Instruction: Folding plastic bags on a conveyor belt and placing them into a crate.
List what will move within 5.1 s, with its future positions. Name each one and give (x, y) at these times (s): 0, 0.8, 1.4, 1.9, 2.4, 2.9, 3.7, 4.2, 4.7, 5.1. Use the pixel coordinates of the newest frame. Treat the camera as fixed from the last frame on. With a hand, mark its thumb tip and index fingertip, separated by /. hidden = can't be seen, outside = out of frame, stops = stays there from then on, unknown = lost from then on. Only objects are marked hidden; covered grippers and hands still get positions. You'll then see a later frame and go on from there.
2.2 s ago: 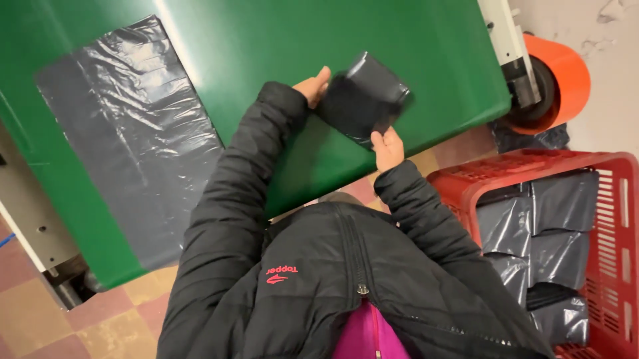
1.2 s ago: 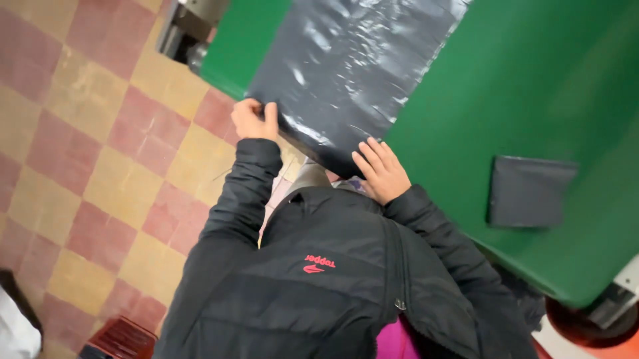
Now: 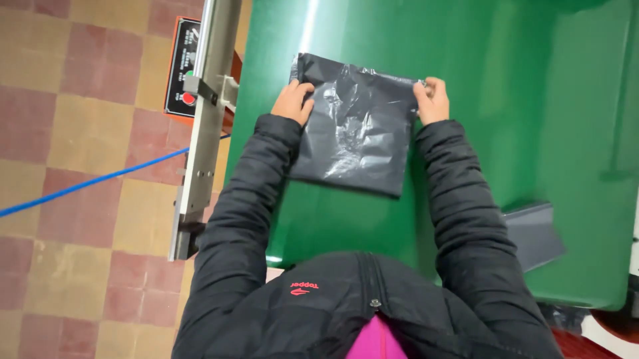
dark gray plastic bag: (353, 126) (337, 123) (329, 145) (349, 154) (365, 152) (564, 138) (546, 146) outside (634, 358) (564, 332)
left hand: (313, 100)/(312, 89) (256, 87)/(301, 88) (288, 169)/(288, 163) (323, 147)/(325, 159) (348, 142)/(334, 140) (540, 108)/(524, 98) (524, 123)/(531, 110) outside (552, 211)/(541, 209) (545, 204)/(535, 205)
right hand: (416, 85)/(424, 80) (382, 129)/(384, 129) (351, 176)/(347, 165) (356, 184)/(352, 175) (371, 163)/(367, 156) (572, 141)/(599, 136) (559, 147)/(624, 142) (622, 275)/(621, 277) outside (552, 336)/(562, 340)

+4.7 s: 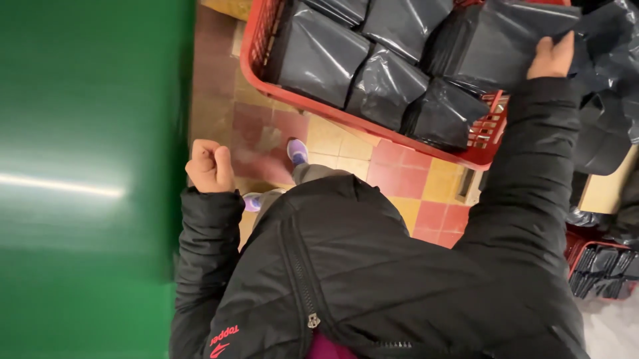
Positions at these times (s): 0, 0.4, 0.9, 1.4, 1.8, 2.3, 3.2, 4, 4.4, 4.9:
dark gray plastic bag: (511, 45) (455, 98) (469, 96) (438, 149) (438, 149) hidden hidden hidden hidden hidden
dark gray plastic bag: hidden hidden (6, 163) (6, 163) (53, 203) outside (39, 105) (86, 151) (79, 145) (119, 127)
left hand: (222, 145)/(219, 153) (216, 146)/(217, 154) (236, 147)/(217, 145) (232, 140)/(210, 125) (214, 156)/(211, 159) (102, 173)/(113, 166) (65, 115)/(46, 119) (121, 164)/(111, 158) (162, 162)/(146, 164) (141, 139)/(148, 133)
right hand: (551, 34)/(570, 10) (479, 90)/(494, 76) (480, 61)/(495, 51) (470, 32)/(472, 20) (241, 131)/(202, 99) (172, 63)/(164, 54) outside (180, 102)/(170, 103) (174, 100)/(160, 101) (199, 135)/(193, 134)

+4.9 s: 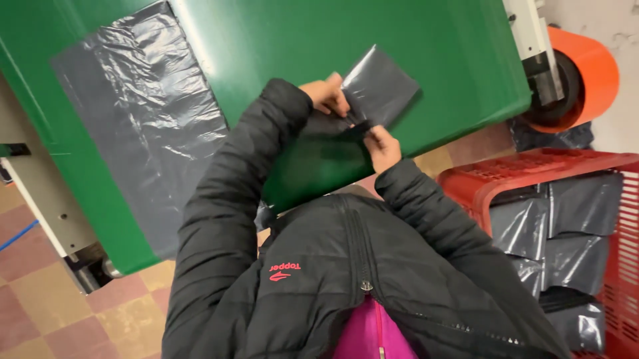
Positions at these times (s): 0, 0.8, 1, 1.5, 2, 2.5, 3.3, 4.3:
dark gray plastic bag: (369, 95) (350, 118) stops
dark gray plastic bag: (145, 125) (145, 125) (172, 94) (184, 98) (185, 114) (216, 120) (209, 131) (214, 136)
left hand: (342, 105)/(343, 104) (296, 107)/(280, 94) (172, 146)/(154, 144) (113, 177)/(116, 175) (83, 145)/(95, 138) (147, 108)/(136, 97) (106, 128)/(148, 117) (177, 174)/(183, 172)
right hand: (363, 140)/(360, 135) (336, 130)/(343, 120) (249, 174)/(224, 163) (211, 183)/(187, 172) (260, 137)/(249, 114) (237, 59)/(243, 41) (226, 145)/(216, 143) (206, 187)/(196, 178)

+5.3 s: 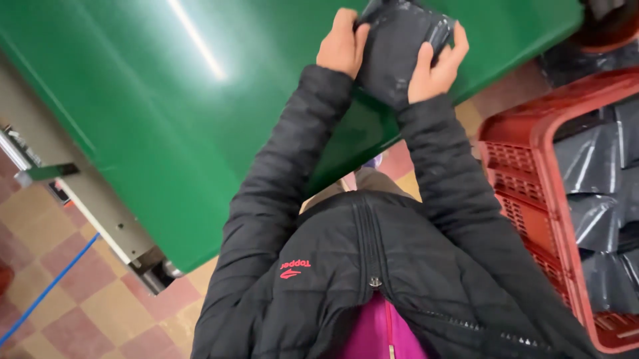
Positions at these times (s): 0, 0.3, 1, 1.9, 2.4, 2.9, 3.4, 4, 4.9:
dark gray plastic bag: (399, 52) (394, 36) (576, 108) hidden hidden hidden hidden hidden hidden
dark gray plastic bag: hidden hidden hidden (412, 6) (431, 73) (411, 74) (379, 72) (373, 58) (380, 83)
left hand: (365, 28)/(354, 19) (377, 17)/(358, 4) (552, 108)/(569, 88) (442, 158)/(448, 129) (415, 159)/(421, 148) (359, 94)/(367, 82) (320, 59)/(313, 61) (399, 84)/(394, 53) (361, 136)/(357, 133)
right hand: (426, 47)/(453, 25) (414, 35)/(440, 8) (614, 121)/outside (562, 129)/(600, 98) (473, 134)/(471, 111) (491, 54)/(494, 46) (400, 1)/outside (402, 4)/outside (387, 123)/(379, 111)

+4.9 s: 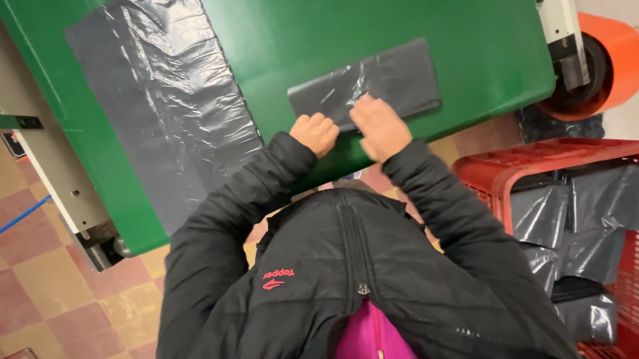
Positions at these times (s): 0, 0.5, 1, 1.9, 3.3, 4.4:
dark gray plastic bag: (364, 87) (413, 94) (398, 85) (391, 110) stops
dark gray plastic bag: (165, 105) (165, 105) (165, 105) (191, 109) (241, 80) (268, 111)
left hand: (335, 139)/(331, 134) (381, 79)/(379, 90) (342, 87)/(328, 71) (175, 188)/(177, 175) (239, 82)/(241, 68) (247, 115)/(255, 127)
right hand: (365, 131)/(358, 115) (408, 130)/(405, 121) (402, 118)/(427, 94) (259, 183)/(242, 168) (268, 37)/(268, 24) (273, 153)/(263, 143)

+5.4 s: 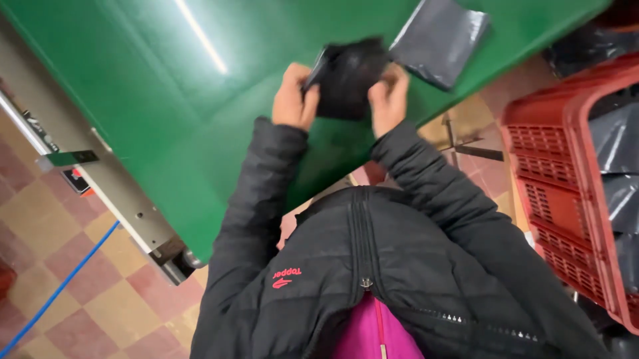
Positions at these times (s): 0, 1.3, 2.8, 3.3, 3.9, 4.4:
dark gray plastic bag: (347, 80) (525, 67) (564, 76) (604, 115) (604, 115) hidden
dark gray plastic bag: hidden hidden hidden outside (412, 35) (410, 14)
left hand: (314, 84)/(310, 75) (525, 52)/(542, 30) (479, 125)/(481, 119) (401, 110)/(400, 76) (413, 135)/(414, 125) (351, 3)/(347, 17)
right hand: (375, 87)/(388, 67) (529, 63)/(575, 17) (527, 93)/(542, 60) (620, 116)/outside (504, 117)/(501, 105) outside

